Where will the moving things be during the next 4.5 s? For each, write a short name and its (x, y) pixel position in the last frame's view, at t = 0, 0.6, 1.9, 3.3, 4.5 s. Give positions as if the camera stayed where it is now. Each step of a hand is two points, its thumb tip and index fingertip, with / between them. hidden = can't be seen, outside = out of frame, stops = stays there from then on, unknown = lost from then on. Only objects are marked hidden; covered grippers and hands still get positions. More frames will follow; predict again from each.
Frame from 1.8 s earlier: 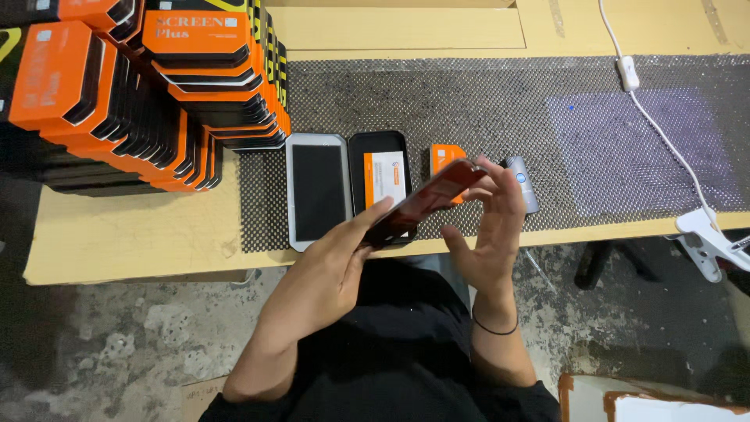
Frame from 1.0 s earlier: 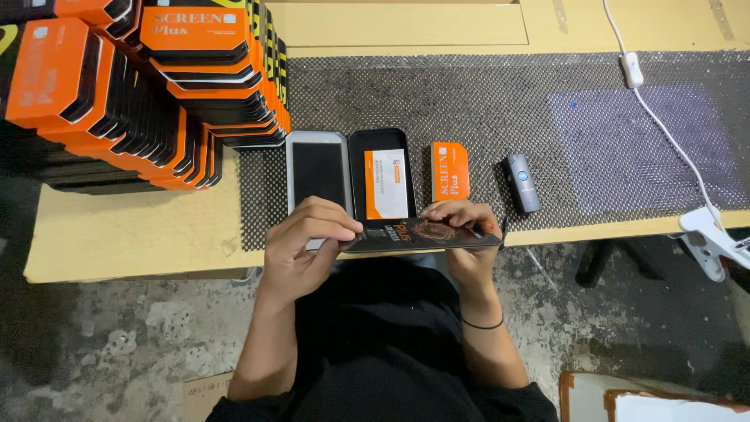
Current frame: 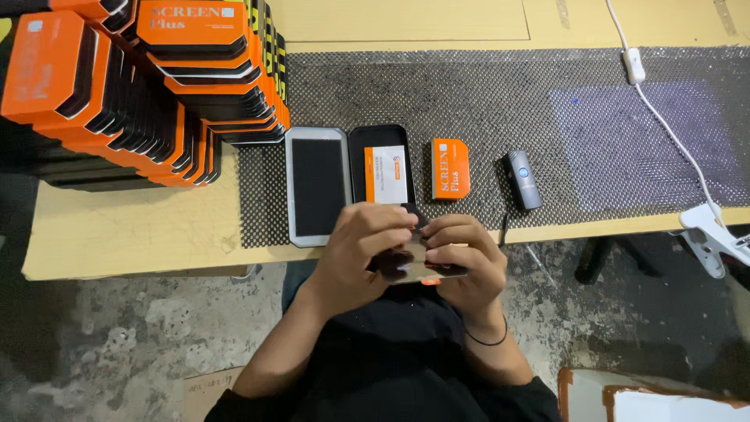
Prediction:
phone LCD screen with red backing: (416, 256) (415, 261) (404, 233) (402, 262) (395, 223)
left hand: (419, 263)/(411, 234) (421, 266)/(411, 255) (369, 231)/(350, 235) (383, 256)/(369, 228) (370, 214)/(337, 189)
right hand: (416, 265)/(426, 255) (418, 261)/(420, 260) (447, 226)/(448, 232) (437, 311)/(450, 285) (436, 249)/(439, 219)

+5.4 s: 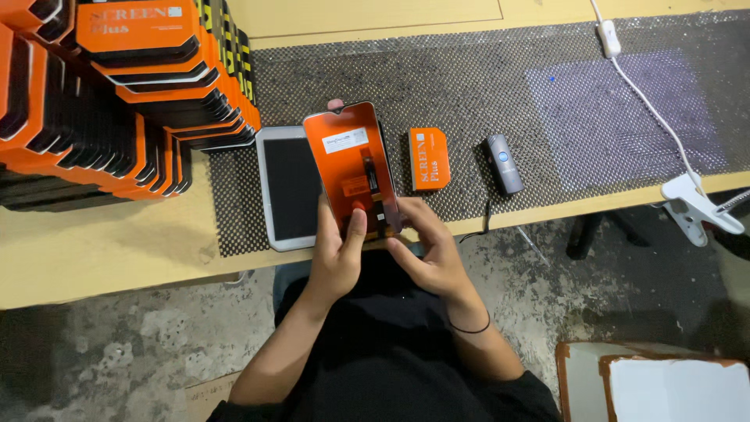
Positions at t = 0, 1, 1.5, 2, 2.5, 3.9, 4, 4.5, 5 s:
phone LCD screen with red backing: (354, 172) (395, 180) (354, 157) (335, 151) (332, 151) (351, 172) (351, 173) (409, 236) (383, 187)
small gray handheld barcode scanner: (504, 164) (530, 168) (488, 185) (396, 264) (391, 267) (487, 171) stops
left hand: (365, 211)/(349, 172) (413, 244)/(390, 173) (376, 218)/(332, 156) (341, 204)/(299, 150) (338, 205)/(296, 151) (385, 268)/(327, 167) (384, 258)/(330, 173) (371, 283)/(397, 209) (335, 211)/(356, 197)
right hand: (385, 240)/(386, 198) (496, 166)/(522, 155) (457, 189)/(486, 178) (421, 278)/(392, 273) (403, 283)/(388, 277) (384, 233)/(398, 177) (384, 226)/(393, 184) (420, 243)/(407, 164) (391, 186)/(411, 140)

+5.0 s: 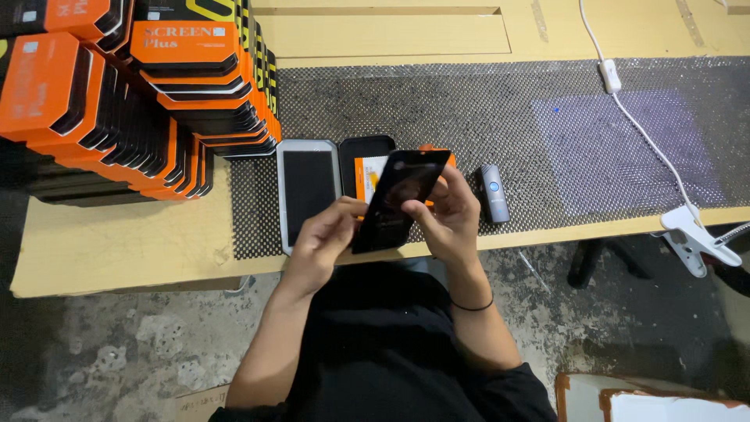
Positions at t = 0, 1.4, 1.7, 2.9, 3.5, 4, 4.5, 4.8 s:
phone LCD screen with red backing: (398, 202) (376, 194) (376, 194) hidden hidden hidden hidden hidden
black and yellow hinged tin case: (340, 193) (340, 193) (349, 192) (379, 194) (377, 191) (383, 170) (381, 176) (380, 181)
orange Screen Plus sleeve: (442, 164) (442, 164) (442, 164) (434, 188) (435, 228) (404, 233) (393, 230) (393, 223)
left hand: (352, 222)/(372, 210) (322, 206)/(297, 186) (300, 215)/(301, 194) (388, 168)/(359, 138) (408, 173)/(363, 132) (410, 134)/(359, 102) (400, 144)/(348, 113) (401, 151)/(346, 127)
right hand: (406, 201)/(427, 159) (395, 189)/(407, 172) (428, 193)/(436, 171) (428, 227)/(440, 173) (412, 262)/(470, 190) (371, 256)/(440, 197) (361, 244)/(424, 189) (363, 233)/(422, 184)

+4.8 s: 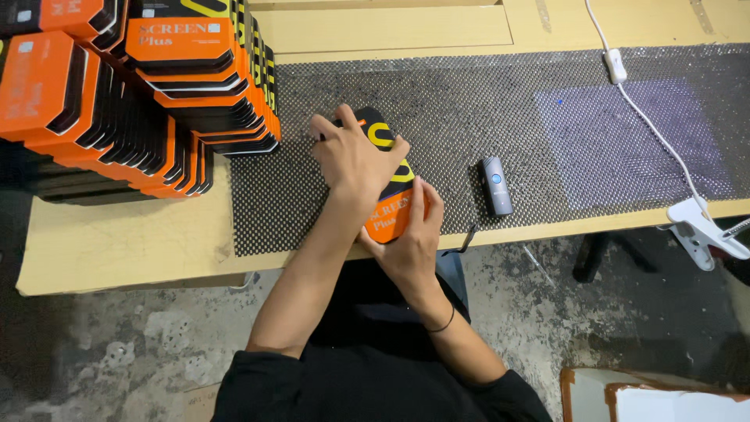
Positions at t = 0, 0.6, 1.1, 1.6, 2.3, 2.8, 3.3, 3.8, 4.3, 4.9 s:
black and yellow hinged tin case: (377, 173) (370, 180) (368, 108) outside outside stops
orange Screen Plus sleeve: (390, 216) (379, 228) (368, 163) (208, 5) (163, 19) stops
left hand: (398, 143)/(343, 120) (400, 152)/(341, 110) (294, 183)/(298, 163) (292, 186)/(306, 167) (287, 186)/(305, 169) (295, 181)/(325, 182) (353, 193)/(351, 196) (364, 202)/(365, 202) (367, 203)/(365, 205) (343, 195)/(357, 178)
right hand: (360, 226)/(419, 176) (404, 218)/(402, 183) (399, 164)/(398, 124) outside (206, 9)/outside (394, 164)/(390, 145) (402, 198)/(401, 194) (397, 200)/(398, 198) (394, 201)/(400, 210) (399, 204)/(403, 198)

